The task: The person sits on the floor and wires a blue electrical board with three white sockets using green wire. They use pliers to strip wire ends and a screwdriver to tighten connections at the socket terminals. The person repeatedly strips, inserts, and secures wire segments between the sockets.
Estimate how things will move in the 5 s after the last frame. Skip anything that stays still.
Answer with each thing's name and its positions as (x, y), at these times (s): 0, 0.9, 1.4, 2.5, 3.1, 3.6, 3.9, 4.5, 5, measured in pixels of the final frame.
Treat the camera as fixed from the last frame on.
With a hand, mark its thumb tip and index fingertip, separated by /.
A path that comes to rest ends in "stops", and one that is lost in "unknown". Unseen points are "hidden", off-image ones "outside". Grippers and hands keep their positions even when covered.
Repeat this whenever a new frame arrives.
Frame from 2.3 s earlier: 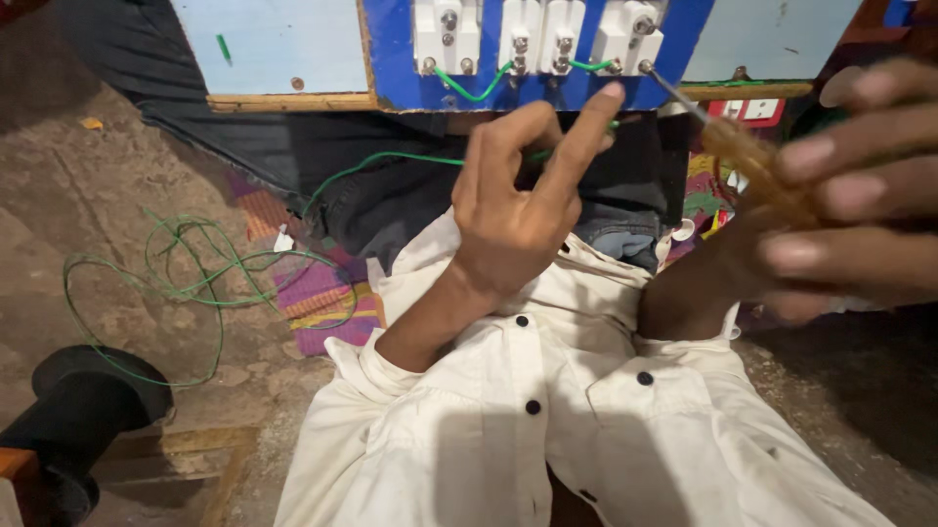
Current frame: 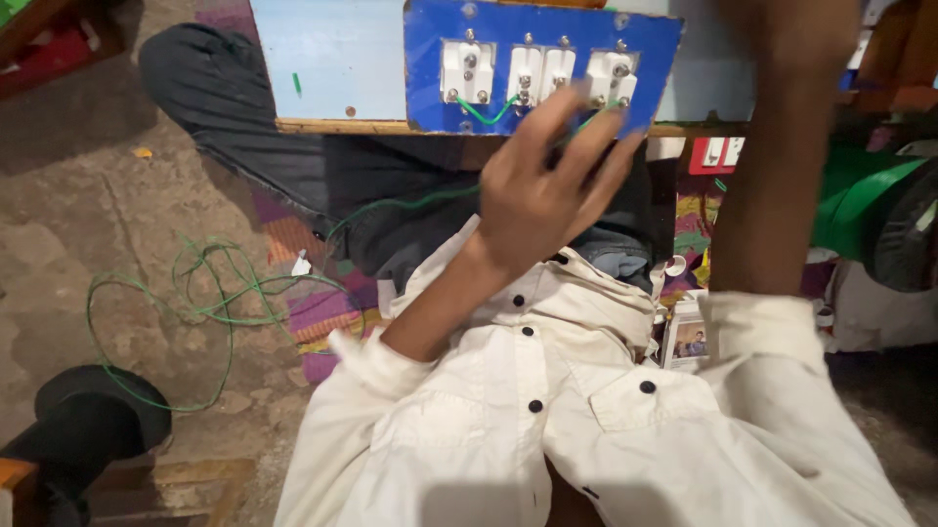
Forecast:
yellow-handled screwdriver: hidden outside outside outside outside outside outside (596, 62) (573, 94)
blue-handled wire stripper pliers: hidden (510, 164) (553, 205) (644, 192) (662, 191) outside outside stops
long tangled green wire: (227, 300) (186, 314) (205, 310) (224, 304) (237, 287) (209, 293) (196, 302) (187, 301) (185, 305)
short green wire piece: hidden hidden (553, 125) (579, 129) (597, 127) (573, 128) stops
left hand: (630, 147)/(612, 121) (466, 137)/(443, 125) (513, 227)/(482, 182) (542, 160)/(488, 220) (630, 202)/(574, 148) (546, 134)/(462, 139) (500, 92)/(443, 125) (496, 101)/(452, 92) (493, 100)/(452, 109)
right hand: outside (484, 189)/(478, 182) (538, 225)/(555, 170) (583, 193)/(652, 146) (624, 185)/(667, 167) (681, 40)/outside outside (608, 72)/(642, 25) (564, 176)/(554, 100)

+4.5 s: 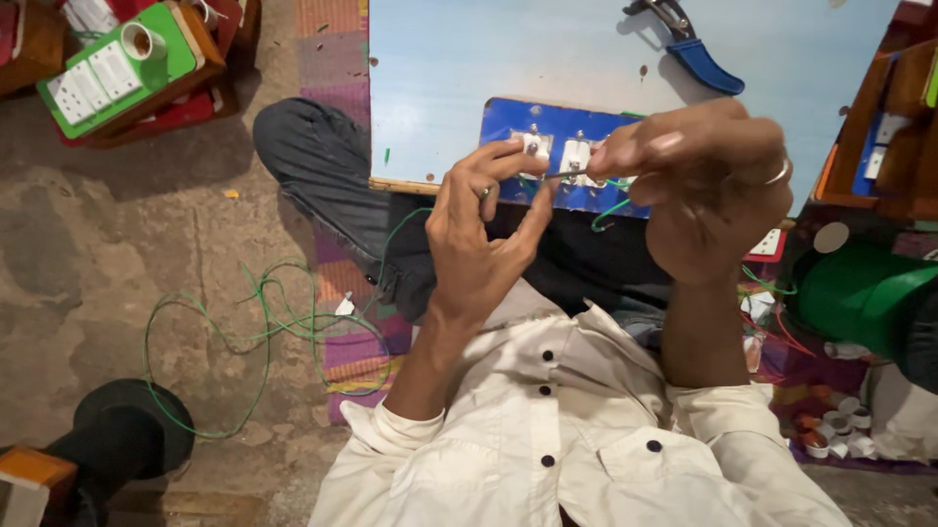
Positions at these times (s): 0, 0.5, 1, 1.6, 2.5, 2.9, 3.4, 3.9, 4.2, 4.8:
yellow-handled screwdriver: (630, 165) (612, 188) (602, 183) (623, 243) (616, 238) (617, 235) (607, 228) (618, 218) (636, 192) (578, 197)
blue board with white sockets: (579, 158) (582, 154) (587, 156) (592, 151) (592, 151) (592, 151) (592, 151) (590, 164) (598, 157) (599, 155)
long tangled green wire: (276, 319) (275, 322) (273, 322) (281, 322) (284, 324) (278, 324) (292, 321) (303, 315) (284, 320) (258, 329)
short green wire piece: (610, 211) (610, 211) (610, 211) (569, 186) (557, 172) (558, 169) (557, 165) (592, 205) stops
left hand: (545, 185)/(511, 175) (542, 183)/(510, 188) (547, 179)/(521, 165) (468, 219)/(472, 225) (502, 217)/(517, 184) (500, 212)/(518, 175) (506, 195)/(536, 143) (503, 206)/(543, 164) (554, 194)/(552, 159) (546, 191)/(552, 166)
right hand: (639, 173)/(666, 143) (601, 247)/(596, 190) (610, 265)/(602, 202) (568, 199)/(583, 193) (559, 181)/(576, 176) (562, 180)/(580, 169) (566, 175)/(578, 163) (554, 225)/(586, 163) (664, 213)/(704, 172) (585, 208)/(571, 208)

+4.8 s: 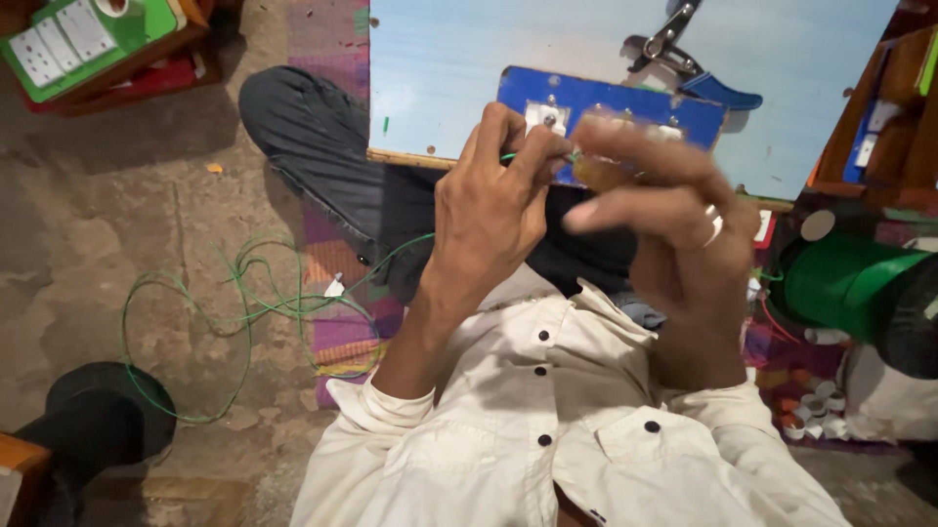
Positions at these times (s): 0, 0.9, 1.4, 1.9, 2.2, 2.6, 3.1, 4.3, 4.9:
yellow-handled screwdriver: (595, 170) (600, 183) (585, 202) (570, 220) (594, 183) (752, 174) (441, 334) (568, 68) (568, 68)
blue-handled wire stripper pliers: (680, 56) (680, 56) (680, 56) (680, 56) (680, 56) (680, 56) (680, 56) (856, 114) (643, 260)
long tangled green wire: (256, 305) (261, 311) (282, 319) (302, 305) (279, 339) (261, 331) (262, 334) stops
left hand: (552, 170)/(560, 143) (536, 180)/(559, 137) (586, 202)/(553, 155) (559, 203)/(568, 163) (539, 164)/(595, 145) (489, 213)/(448, 166) (408, 330)/(429, 315) (582, 168)/(575, 142) (625, 232)/(627, 208)
right hand: (601, 182)/(588, 181) (593, 179)/(593, 175) (560, 209)/(548, 179) (581, 214)/(586, 191) (577, 195)/(622, 158) (724, 149)/(693, 137) (436, 369)/(423, 322) (898, 120)/(812, 100) (612, 265)/(622, 243)

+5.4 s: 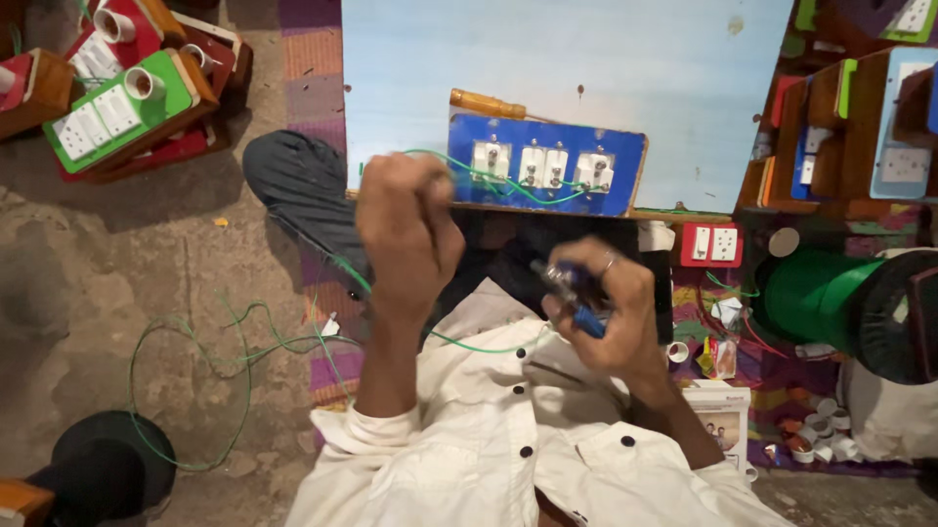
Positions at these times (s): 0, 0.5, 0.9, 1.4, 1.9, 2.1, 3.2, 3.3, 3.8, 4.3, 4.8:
blue-handled wire stripper pliers: (576, 293) (596, 245) (602, 250) (616, 243) (599, 256) (624, 253) (596, 298) (594, 300) (640, 131) (606, 267) (651, 261)
medium green wire piece: (432, 155) (445, 218) (436, 219) (444, 237) (447, 238) (444, 242) (482, 249) (482, 250) (448, 220) (445, 224) (477, 238)
left hand: (443, 169)/(439, 168) (553, 203)/(545, 195) (561, 229)/(552, 209) (558, 230)/(559, 210) (547, 237)/(555, 215) (535, 248)/(567, 204) (575, 281)/(510, 299) (571, 276)/(509, 300) (500, 203)/(520, 189) (507, 221)/(536, 205) (606, 244)/(619, 216)
right hand: (559, 303)/(557, 274) (561, 264)/(577, 207) (562, 262)/(578, 214) (579, 239)/(612, 219) (575, 263)/(599, 222) (592, 270)/(604, 219) (587, 331)/(574, 274) (576, 335)/(561, 280) (615, 166)/(652, 88) (578, 289)/(585, 228) (634, 291)/(631, 210)

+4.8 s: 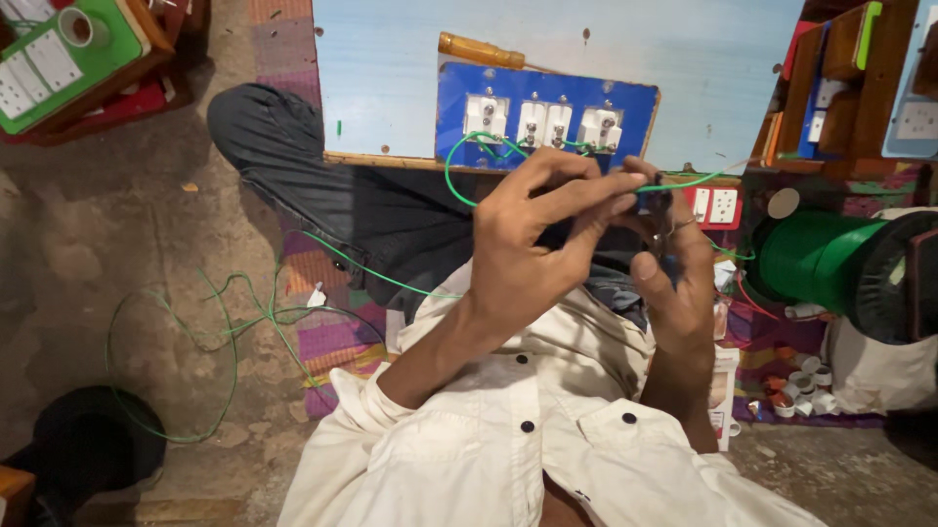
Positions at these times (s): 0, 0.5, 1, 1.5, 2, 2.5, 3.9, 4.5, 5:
blue-handled wire stripper pliers: (660, 227) (668, 229) (780, 242) (650, 243) (658, 244) (632, 252) outside stops
medium green wire piece: (472, 203) (499, 209) (471, 197) (517, 219) (496, 220) (476, 191) (487, 200) (498, 200) (477, 198)
left hand: (612, 208)/(631, 177) (654, 219)/(653, 181) (606, 178)/(605, 165) (605, 209)/(592, 181) (619, 237)/(614, 197) (588, 228)/(551, 240) (622, 189)/(622, 172) (636, 212)/(637, 190) (606, 178)/(588, 197)
right hand: (643, 260)/(637, 170) (647, 259)/(665, 182) (791, 241)/(801, 197) (614, 253)/(635, 213) (621, 242)/(654, 213) (609, 287)/(595, 222) (639, 148)/(664, 136) (660, 160)/(678, 172) (623, 157)/(618, 156)

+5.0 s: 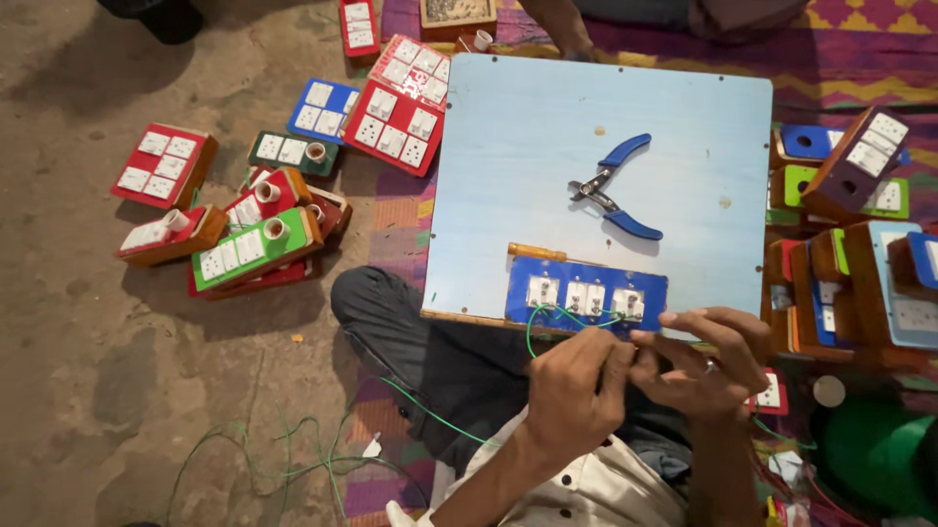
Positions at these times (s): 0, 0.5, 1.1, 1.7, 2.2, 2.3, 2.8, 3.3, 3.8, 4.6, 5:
yellow-handled screwdriver: (553, 255) (553, 255) (553, 255) (553, 255) (553, 255) (553, 255) (553, 255) (599, 260) (682, 300) (642, 314) (635, 319)
medium green wire piece: (532, 353) (518, 337) (537, 351) (536, 357) (526, 341) (529, 342) (444, 321) (570, 290) hidden hidden hidden
left hand: (631, 341)/(619, 356) (638, 377)/(570, 373) (658, 392)/(624, 372) (611, 378)/(618, 371) (595, 372)/(613, 363) (596, 376)/(612, 366) (410, 332)/(415, 322) (587, 312)/(567, 299) (597, 317)/(589, 289) (620, 316)/(606, 301) (622, 314)/(603, 295)
right hand: (645, 330)/(640, 328) (739, 301)/(746, 296) (645, 337)/(658, 336) (664, 371)/(679, 347) (652, 380)/(656, 370) (648, 384)/(654, 373) (638, 281)/(647, 287) (608, 245)/(606, 238) (674, 301)/(726, 288) (647, 332)/(663, 324) (665, 323)/(661, 310)

